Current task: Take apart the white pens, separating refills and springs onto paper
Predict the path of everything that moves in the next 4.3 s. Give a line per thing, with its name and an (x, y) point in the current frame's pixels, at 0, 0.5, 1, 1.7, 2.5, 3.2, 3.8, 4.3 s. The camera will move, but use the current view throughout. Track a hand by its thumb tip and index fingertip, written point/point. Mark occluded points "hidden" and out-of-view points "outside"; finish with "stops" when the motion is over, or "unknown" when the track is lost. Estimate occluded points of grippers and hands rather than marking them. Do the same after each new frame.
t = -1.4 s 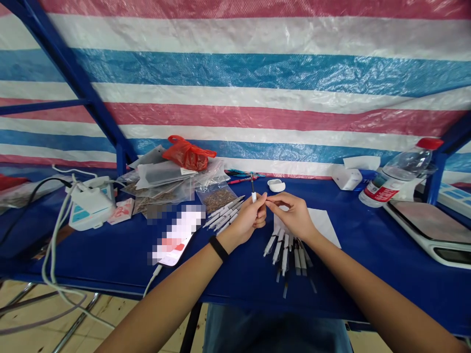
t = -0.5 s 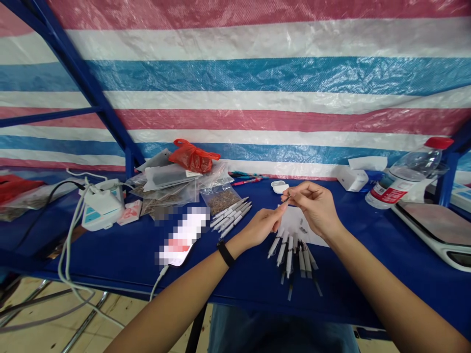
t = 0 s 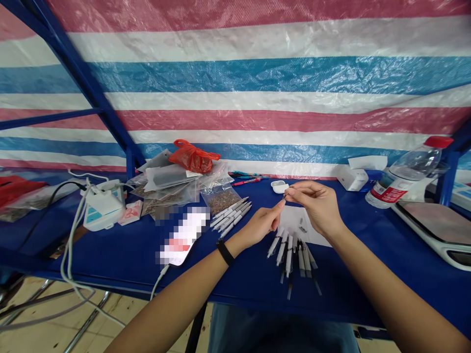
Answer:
right hand: (288, 190)/(291, 189) (287, 189)/(292, 189) (279, 196)/(283, 199) (280, 195)/(287, 200) (282, 195)/(286, 198) (287, 191)/(286, 190) (302, 252)/(296, 241) (291, 248)/(291, 241)

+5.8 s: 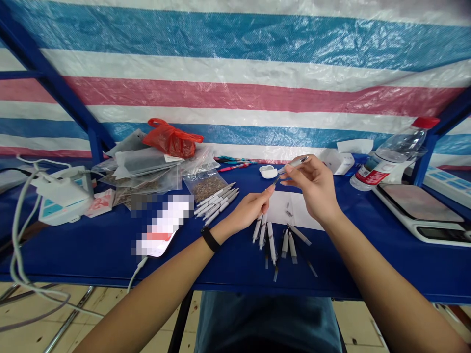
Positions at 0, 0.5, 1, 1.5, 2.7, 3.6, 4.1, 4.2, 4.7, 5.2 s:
white pen section with refill: (273, 185) (272, 188) (272, 190) (264, 198) stops
white pen barrel: (296, 165) (296, 167) (292, 170) (277, 183) (283, 185) stops
left hand: (276, 183)/(263, 212) (277, 184)/(262, 213) (278, 186)/(263, 213) (276, 194)/(270, 209) (277, 195)/(274, 205) (275, 194)/(274, 202) (273, 194)/(277, 195) (273, 194)/(276, 196) (274, 194)/(266, 206) (273, 196)/(271, 204)
right hand: (283, 166)/(294, 172) (283, 167)/(294, 168) (277, 174)/(284, 175) (267, 189)/(272, 190) (267, 180)/(285, 193) (263, 181)/(280, 196) (263, 182)/(275, 194) (263, 182)/(274, 193) (265, 181)/(279, 194) (265, 182)/(273, 194)

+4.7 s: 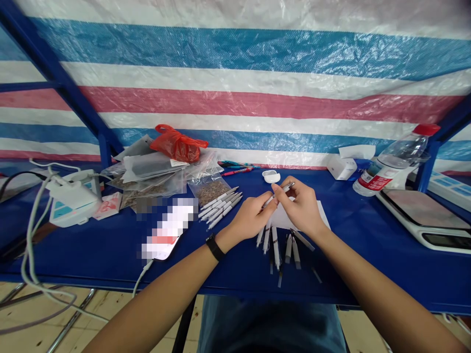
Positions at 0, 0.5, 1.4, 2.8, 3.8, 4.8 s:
left hand: (278, 199)/(269, 211) (277, 200)/(274, 209) (276, 201)/(273, 211) (276, 201)/(273, 210) (276, 203)/(279, 203) (279, 202)/(274, 209)
right hand: (269, 185)/(282, 199) (269, 187)/(276, 199) (270, 188)/(276, 198) (270, 185)/(286, 206) (269, 188)/(283, 204) (270, 185)/(290, 206)

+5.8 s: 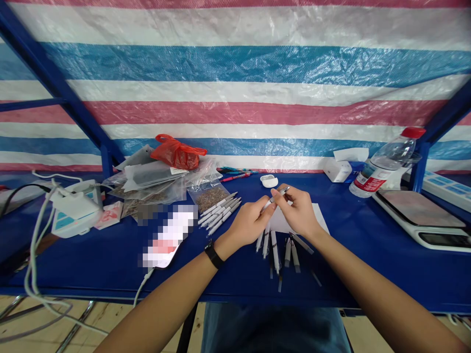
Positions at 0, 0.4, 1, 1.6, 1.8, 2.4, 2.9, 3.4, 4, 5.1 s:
white pen section with refill: (269, 203) (269, 204) (267, 205) (268, 205) (268, 205) (269, 208) (266, 206) (268, 204) (267, 201) (253, 201)
white pen barrel: (282, 192) (282, 193) (280, 194) (282, 195) (281, 195) (279, 199) (279, 197) (281, 195) (281, 193) (259, 194)
left hand: (275, 205)/(263, 215) (275, 205)/(265, 215) (275, 207)/(269, 215) (275, 207)/(267, 216) (275, 207)/(267, 216) (274, 211)/(275, 210) (271, 209)/(269, 209) (271, 207)/(266, 212) (267, 204)/(263, 203) (252, 204)/(249, 205)
right hand: (268, 189)/(279, 206) (268, 190)/(284, 209) (267, 190)/(281, 209) (268, 191)/(283, 209) (268, 191)/(283, 209) (265, 194)/(282, 212) (262, 194)/(273, 210) (265, 191)/(276, 208) (268, 189)/(279, 204) (262, 220)/(262, 221)

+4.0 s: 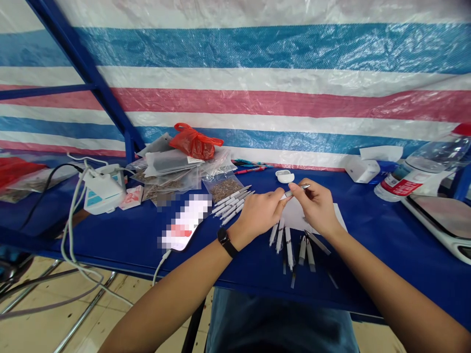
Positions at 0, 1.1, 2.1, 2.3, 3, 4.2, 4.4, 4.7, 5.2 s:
white pen section with refill: (285, 196) (268, 195) (267, 196) (269, 197) (271, 198) (272, 201) stops
white pen barrel: (301, 188) (274, 188) (273, 190) (274, 192) (276, 193) (277, 196) stops
left hand: (283, 199)/(278, 198) (267, 198)/(264, 199) (265, 199)/(264, 200) (267, 201)/(264, 203) (269, 203)/(266, 205) (269, 205)/(267, 208) stops
right hand: (290, 183)/(298, 200) (276, 215)/(277, 216) (280, 218)/(276, 221) (282, 222)/(274, 225) (279, 221)/(274, 226) (277, 228)/(274, 229) stops

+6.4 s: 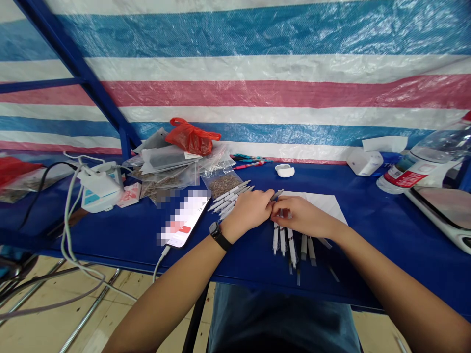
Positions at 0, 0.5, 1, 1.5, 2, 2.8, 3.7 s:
right hand: (275, 218)/(275, 225) (275, 219)/(275, 225) (274, 219)/(275, 225) (272, 218)/(273, 224) (271, 210)/(272, 206) stops

